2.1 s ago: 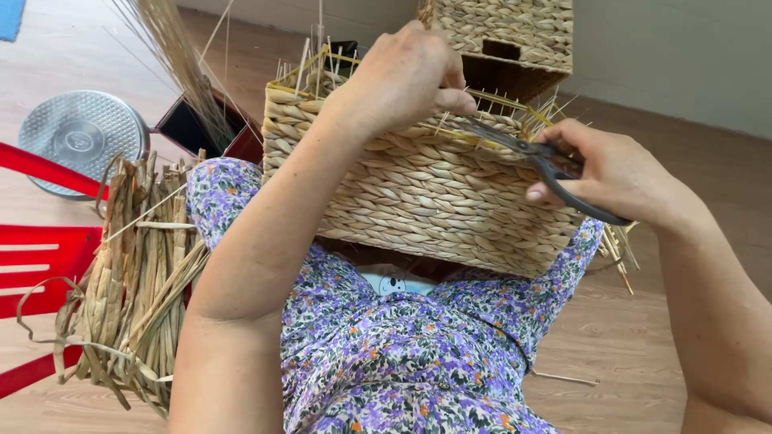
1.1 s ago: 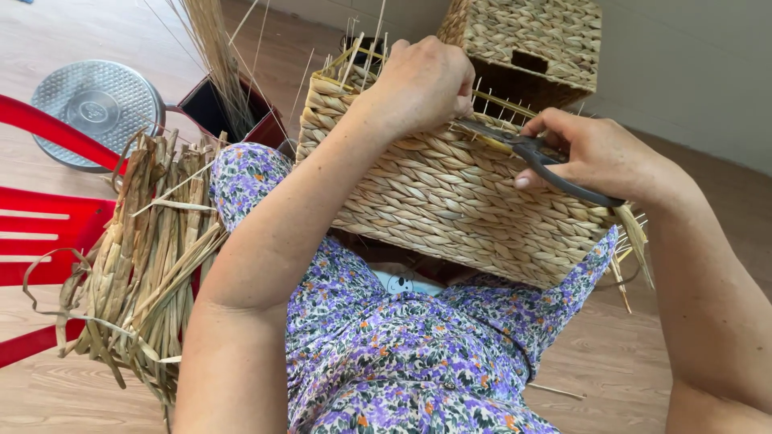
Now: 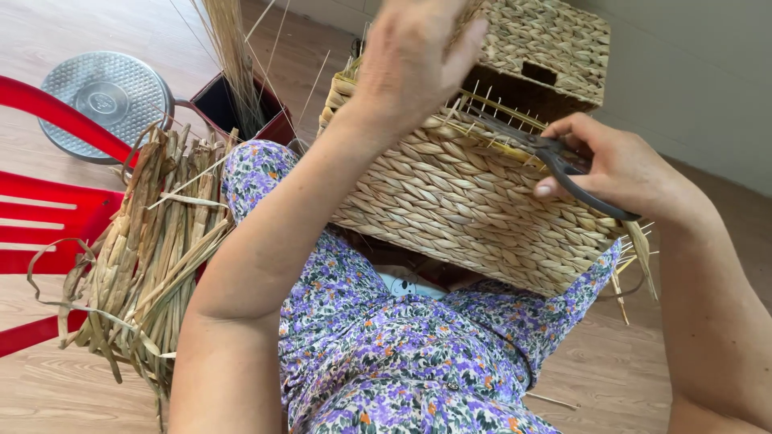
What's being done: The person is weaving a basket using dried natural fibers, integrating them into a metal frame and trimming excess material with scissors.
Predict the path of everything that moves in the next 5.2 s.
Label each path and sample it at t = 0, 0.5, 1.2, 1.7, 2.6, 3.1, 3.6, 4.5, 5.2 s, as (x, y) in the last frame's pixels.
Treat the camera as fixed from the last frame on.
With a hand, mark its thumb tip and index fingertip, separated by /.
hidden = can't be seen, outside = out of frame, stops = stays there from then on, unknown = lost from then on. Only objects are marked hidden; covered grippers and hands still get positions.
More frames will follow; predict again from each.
metal scissors: (549, 152) (509, 142) (505, 146) (509, 131) (453, 127) (451, 120) (488, 93) (414, 183) (455, 203)
unfinished woven basket with metal frame: (464, 195) (457, 193) (456, 194) (447, 193) (441, 196) (440, 198) (444, 186) (485, 190) (504, 191)
left hand: (477, 36)/(472, 18) (470, 102)/(451, 82) (446, 74)/(446, 84) outside (390, 57)/(383, 54) (398, 54)/(393, 47) (341, 9)/outside (386, 114)/(367, 102) (442, 130)/(440, 75)
right hand: (533, 194)/(544, 143) (489, 177)/(505, 132) (484, 182)/(499, 139) (490, 170)/(503, 116) (443, 165)/(451, 114) (434, 155)/(444, 109) (457, 135)/(480, 87) (428, 203)/(419, 160) (462, 229)/(469, 186)

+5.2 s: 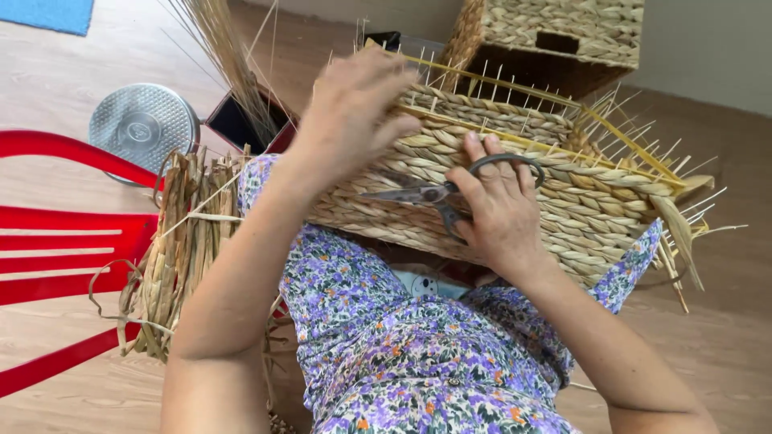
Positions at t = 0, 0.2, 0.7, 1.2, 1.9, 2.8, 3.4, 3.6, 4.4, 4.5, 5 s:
metal scissors: (444, 193) (440, 194) (436, 183) (472, 216) (555, 223) (612, 221) (667, 270) (662, 270) (664, 278) (661, 277) (668, 291)
unfinished woven basket with metal frame: (489, 175) (490, 177) (492, 173) (501, 182) (509, 191) (514, 197) (494, 182) (494, 187) (491, 194) stops
left hand: (414, 121)/(403, 64) (455, 124)/(449, 93) (451, 126)/(441, 101) (484, 116)/(476, 66) (552, 174)/(527, 153) (558, 157)/(555, 140) (552, 190)/(527, 156) (541, 187)/(546, 142) (471, 276)/(486, 251) (473, 287)/(484, 254) (476, 280)/(480, 239)
right hand: (459, 218)/(452, 174) (456, 216)/(445, 173) (449, 210)/(439, 158) (480, 243)/(499, 199) (559, 255)/(583, 210) (611, 258)/(652, 213) (645, 262)/(662, 254) (643, 265)/(660, 257) (646, 269)/(661, 257) (645, 270)/(661, 256) (646, 277)/(669, 266)

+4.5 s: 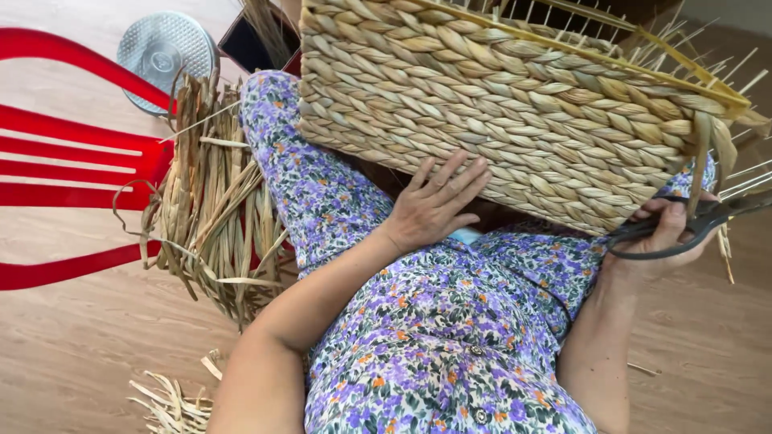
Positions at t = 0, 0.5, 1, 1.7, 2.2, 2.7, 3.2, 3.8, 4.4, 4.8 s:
metal scissors: (700, 217) (705, 229) (660, 211) (497, 207) (326, 190) (179, 201) (208, 199) stops
unfinished woven basket with metal frame: (501, 106) (496, 108) (505, 105) (477, 101) (477, 101) (477, 101) (477, 101) (442, 88) (457, 84) (483, 104)
long dried fiber strand: (718, 139) (718, 139) (718, 139) (718, 139) (718, 139) (718, 139) (701, 142) (687, 116) (756, 86) outside
left hand: (476, 215)/(488, 174) (482, 212)/(486, 162) (481, 207)/(485, 160) (455, 229)/(458, 195) (307, 185)/(320, 162) (188, 193)/(172, 197) (388, 84)/(397, 65) (704, 80)/(727, 59) outside outside
right hand: (678, 205)/(701, 191) (677, 209)/(708, 199) (629, 193)/(676, 194) (480, 228)/(506, 193) (424, 235)/(421, 210) (551, 207)/(547, 199) (735, 189)/(736, 180) (733, 129)/(767, 105) (738, 145)/(739, 127) outside

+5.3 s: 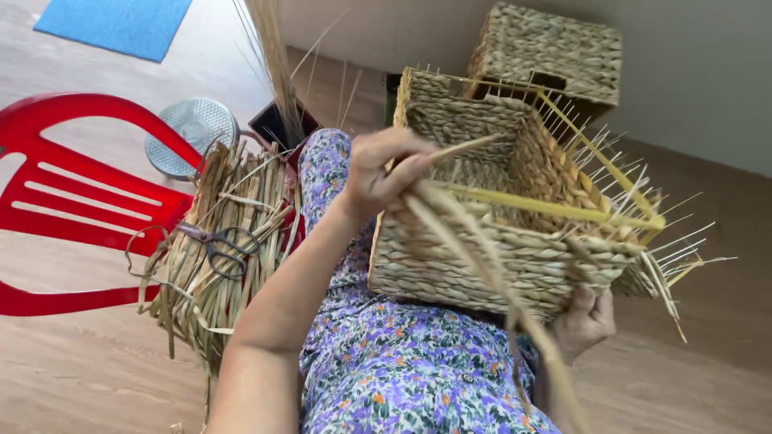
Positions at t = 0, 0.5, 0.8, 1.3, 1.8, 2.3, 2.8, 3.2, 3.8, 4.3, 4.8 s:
unfinished woven basket with metal frame: (507, 199) (491, 183) (489, 183) (488, 181) (485, 175) (489, 178) (489, 178) (497, 178) (503, 176) (496, 175) (501, 181)
long dried fiber strand: (495, 271) (461, 258) (481, 254) (463, 279) (431, 307) (433, 302) (499, 238) (512, 165) (462, 212) (452, 193) (520, 226)
left hand: (425, 158)/(437, 151) (367, 190)/(379, 156) (371, 197)/(381, 161) (381, 203)/(375, 187) (391, 195)/(384, 182) (396, 196)/(397, 174) (396, 204)/(400, 170) (402, 187)/(401, 175) (415, 186)/(419, 172) (418, 184)/(414, 173) (423, 188)/(423, 179)
right hand: (588, 286)/(586, 266) (583, 264)/(612, 251) (493, 215)/(485, 203) (433, 219)/(424, 191) (426, 248)/(430, 198) (429, 210)/(445, 195) (439, 252)/(434, 222) (434, 203)/(426, 190) (487, 213)/(511, 205) (448, 230)/(456, 216) (458, 234)/(458, 201)

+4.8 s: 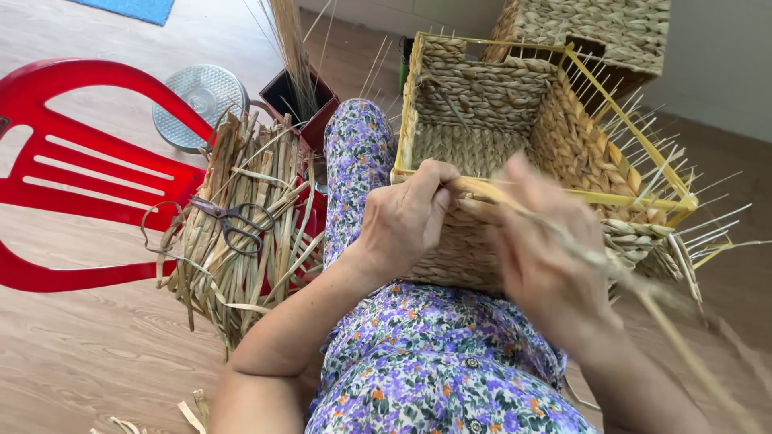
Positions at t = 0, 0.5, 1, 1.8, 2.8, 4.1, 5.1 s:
unfinished woven basket with metal frame: (525, 169) (526, 165) (537, 163) (520, 166) (502, 157) (506, 162) (510, 156)
long dried fiber strand: (561, 235) (520, 202) (501, 233) (514, 195) (559, 313) (506, 189) (510, 173)
left hand: (447, 186)/(448, 177) (467, 194)/(469, 186) (460, 199)/(473, 169) (490, 206)/(492, 194) (455, 233)/(471, 217) (458, 245)/(457, 236) (460, 197)/(466, 153)
right hand: (487, 239)/(490, 205) (479, 235)/(482, 222) (497, 196)/(519, 197) (536, 188)/(539, 179) (731, 349)/(707, 327) (471, 128)/(478, 117) (527, 180)/(525, 179)

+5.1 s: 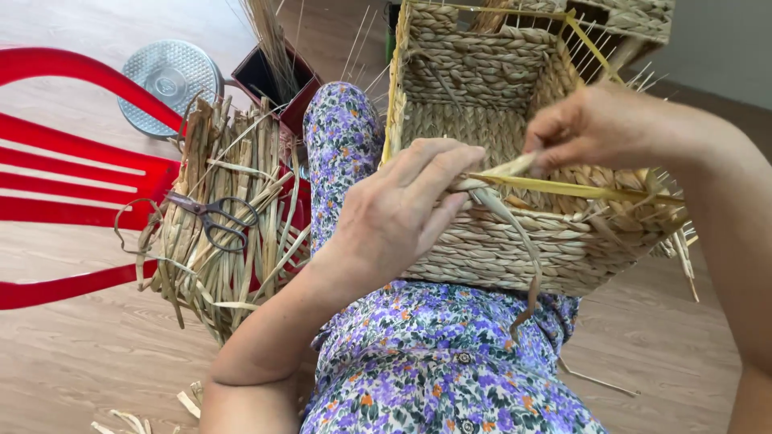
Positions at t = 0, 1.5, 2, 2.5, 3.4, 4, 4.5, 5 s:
long dried fiber strand: (513, 168) (591, 251) (614, 257) (637, 264) (521, 246) (518, 296) (486, 180) (405, 118)
left hand: (463, 198)/(472, 153) (502, 197)/(468, 170) (477, 200)/(467, 183) (464, 209)/(459, 183) (470, 198)/(468, 181) (478, 148)/(490, 175) (461, 78)/(450, 69) (313, 12)/outside
right hand: (531, 175)/(528, 174) (638, 315)/(654, 255) unknown

